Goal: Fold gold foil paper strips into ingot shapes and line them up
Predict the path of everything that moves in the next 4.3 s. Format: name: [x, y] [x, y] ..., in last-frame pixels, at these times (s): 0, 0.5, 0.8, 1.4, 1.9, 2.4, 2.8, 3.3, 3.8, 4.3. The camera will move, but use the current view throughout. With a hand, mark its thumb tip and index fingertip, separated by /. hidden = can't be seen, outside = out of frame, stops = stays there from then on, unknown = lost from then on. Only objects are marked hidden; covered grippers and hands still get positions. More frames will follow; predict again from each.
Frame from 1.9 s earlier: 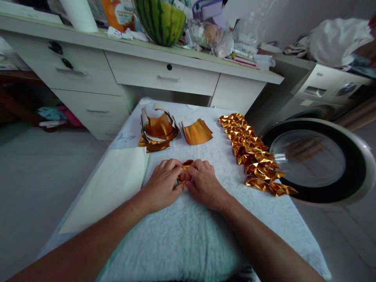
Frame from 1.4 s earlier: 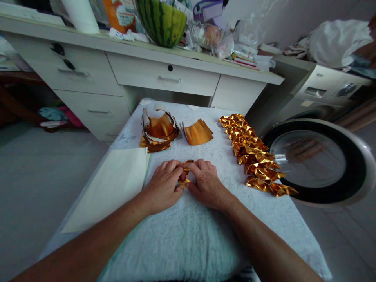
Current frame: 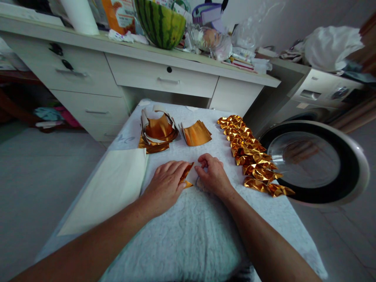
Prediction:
right hand: [198, 167]/[198, 162] [198, 168]/[198, 161] [199, 168]/[197, 166] [198, 169]/[196, 167] [197, 169]/[194, 169] [197, 169]/[194, 169] [196, 169]/[194, 170] [199, 170]/[195, 170] [201, 169]/[198, 170] [198, 166]/[197, 168]

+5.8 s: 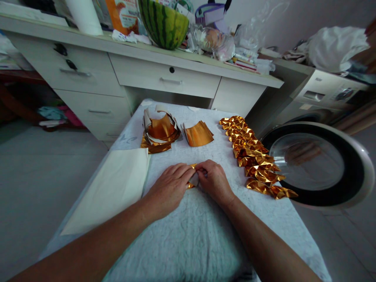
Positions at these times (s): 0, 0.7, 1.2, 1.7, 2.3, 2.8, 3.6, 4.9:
gold foil paper piece: [192, 175] [193, 176] [193, 176] [193, 176] [193, 176] [192, 177] [187, 172] [187, 169]
left hand: [186, 184]/[197, 172] [186, 184]/[199, 173] [186, 184]/[197, 173] [187, 184]/[197, 173] [186, 184]/[197, 173] [183, 184]/[197, 175] [178, 177]/[184, 177] [176, 173]/[178, 173]
right hand: [200, 172]/[194, 171] [203, 173]/[196, 167] [204, 175]/[195, 171] [203, 176]/[196, 174] [204, 181]/[199, 182] [204, 179]/[198, 173] [193, 180]/[190, 181] [202, 173]/[193, 171]

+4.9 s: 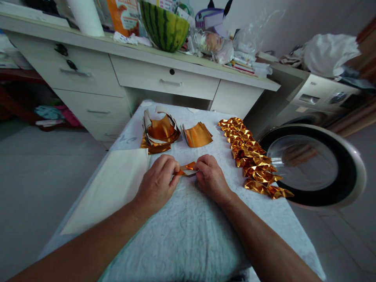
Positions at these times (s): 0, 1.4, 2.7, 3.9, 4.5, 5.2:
left hand: [175, 173]/[178, 173] [176, 179]/[180, 181] [180, 173]/[180, 178] [180, 176]/[178, 180] [178, 176]/[177, 174] [179, 177]/[182, 174]
right hand: [201, 173]/[192, 171] [202, 177]/[193, 178] [194, 174]/[192, 178] [193, 175]/[193, 177] stops

